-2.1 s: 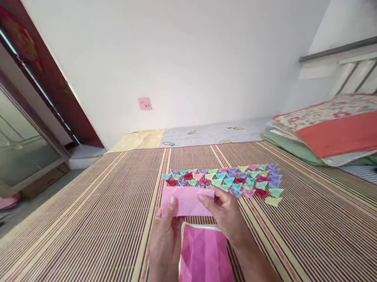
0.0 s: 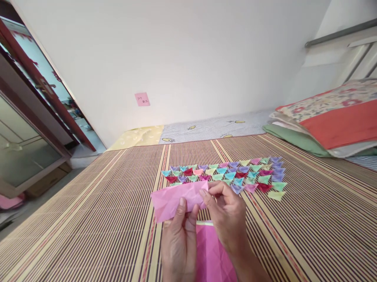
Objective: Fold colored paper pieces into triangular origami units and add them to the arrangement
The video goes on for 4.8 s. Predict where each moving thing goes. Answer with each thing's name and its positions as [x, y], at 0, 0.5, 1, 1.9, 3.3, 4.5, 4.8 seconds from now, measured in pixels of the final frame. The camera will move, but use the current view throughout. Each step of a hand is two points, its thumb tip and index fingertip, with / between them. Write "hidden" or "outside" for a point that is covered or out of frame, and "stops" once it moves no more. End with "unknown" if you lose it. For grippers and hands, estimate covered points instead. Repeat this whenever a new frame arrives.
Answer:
light pink origami paper: [180, 200] [182, 199] [177, 199] [189, 180] [170, 200] [177, 194] [177, 197]
left hand: [183, 201]/[179, 199] [183, 202]/[179, 197] [179, 200]/[174, 197] [177, 198]/[177, 186] [173, 198]/[166, 188] [185, 199]/[185, 203] [190, 200]/[185, 198]
right hand: [202, 191]/[208, 200] [202, 189]/[209, 194] [193, 196]/[201, 205] [203, 185]/[208, 194] [198, 193]/[195, 184] [196, 196]/[202, 208] [195, 196]/[202, 209]

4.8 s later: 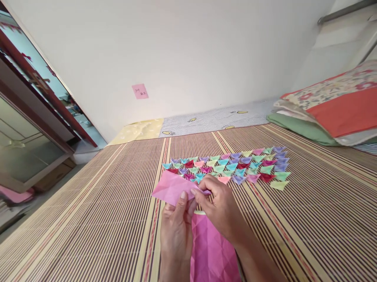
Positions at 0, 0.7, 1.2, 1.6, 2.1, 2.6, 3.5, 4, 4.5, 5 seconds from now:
light pink origami paper: [177, 188] [171, 190] [166, 191] [169, 189] [177, 187] [189, 185] [192, 183] [200, 203] [183, 190] [182, 193]
left hand: [190, 191]/[185, 189] [179, 193]/[177, 191] [170, 196]/[166, 190] [176, 196]/[171, 192] [193, 196]/[185, 185] [189, 193]/[186, 195] [192, 195]/[198, 195] [184, 194]/[189, 191] [175, 193]/[175, 185] [171, 194]/[170, 188]
right hand: [195, 188]/[202, 199] [193, 185]/[197, 193] [209, 177]/[210, 177] [192, 187]/[196, 201] [191, 191]/[190, 194] [196, 185]/[200, 193] [201, 185]/[207, 193] [203, 193]/[199, 183] [192, 197]/[189, 203] [200, 182]/[197, 182]

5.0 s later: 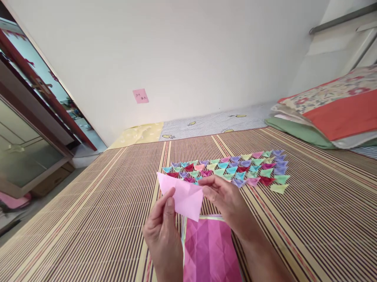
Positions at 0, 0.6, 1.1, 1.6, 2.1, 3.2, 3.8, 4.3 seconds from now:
light pink origami paper: [183, 197] [190, 204] [191, 199] [187, 196] [186, 196] [179, 203] [179, 214] [175, 208]
left hand: [173, 198]/[171, 192] [183, 195]/[187, 193] [182, 200]/[183, 195] [178, 199]/[178, 194] [178, 200]/[175, 197] [170, 203]/[169, 195] [180, 207]/[182, 206] [180, 206]/[184, 206]
right hand: [201, 185]/[198, 186] [198, 194]/[195, 191] [201, 190]/[198, 179] [196, 187]/[204, 198] [196, 189]/[201, 197] [205, 202]/[181, 200] [192, 215]/[183, 223] [185, 214]/[190, 224]

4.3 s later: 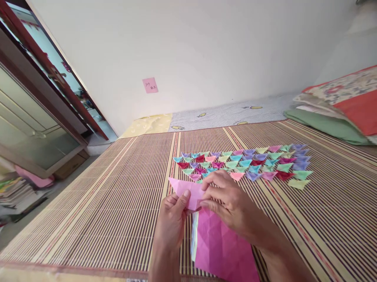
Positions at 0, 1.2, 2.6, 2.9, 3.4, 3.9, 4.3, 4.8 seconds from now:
light pink origami paper: [190, 193] [199, 190] [190, 187] [204, 192] [224, 177] [193, 186] [200, 189] [219, 202]
left hand: [195, 192]/[198, 192] [208, 192]/[206, 188] [199, 187]/[199, 187] [217, 194]/[217, 198] [211, 191]/[213, 191] [202, 190]/[197, 186] [205, 191]/[205, 188] [224, 204]/[222, 213]
right hand: [200, 200]/[205, 209] [208, 186]/[218, 195] [223, 170]/[222, 165] [209, 186]/[210, 194] [228, 172]/[229, 178] [199, 189]/[204, 187] [223, 171]/[220, 168] [215, 188]/[218, 200]

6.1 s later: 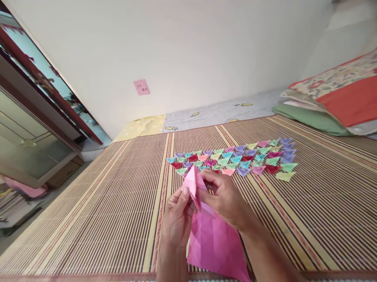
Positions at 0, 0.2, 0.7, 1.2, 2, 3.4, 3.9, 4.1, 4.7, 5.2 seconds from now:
light pink origami paper: [196, 188] [195, 184] [193, 193] [194, 198] [191, 193] [196, 199] [197, 199] [197, 196] stops
left hand: [190, 189]/[192, 196] [188, 185]/[188, 189] [186, 181]/[191, 183] [194, 185]/[189, 185] [196, 185]/[195, 183] [186, 185]/[186, 191] [188, 186]/[185, 194] [187, 184]/[187, 192] [185, 183]/[185, 183] [192, 188]/[182, 171]
right hand: [195, 189]/[198, 195] [192, 185]/[202, 196] [197, 183]/[192, 190] [196, 184]/[189, 189] [196, 179]/[198, 185] [189, 186]/[193, 193] [193, 188]/[195, 188] [200, 177]/[198, 189] [196, 182]/[209, 194] [198, 178]/[200, 188]

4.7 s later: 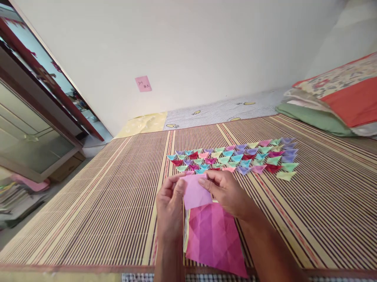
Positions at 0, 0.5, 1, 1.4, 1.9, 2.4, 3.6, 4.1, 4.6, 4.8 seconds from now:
light pink origami paper: [196, 191] [198, 190] [191, 191] [188, 192] [189, 193] [194, 196] [192, 193] [194, 198] [193, 198] [191, 196]
left hand: [186, 180]/[186, 179] [193, 185]/[183, 167] [189, 192]/[188, 180] [174, 183]/[183, 180] [188, 187]/[186, 185] [194, 187]/[194, 197] [191, 183]/[185, 187] [193, 184]/[191, 188] [184, 183]/[184, 186] [181, 181]/[181, 184]
right hand: [197, 179]/[209, 191] [198, 174]/[200, 185] [196, 176]/[193, 177] [199, 194]/[190, 185] [193, 182]/[195, 191] [194, 183]/[200, 191] [193, 180]/[201, 190] [193, 183]/[202, 193] [190, 186]/[195, 191] [191, 183]/[193, 185]

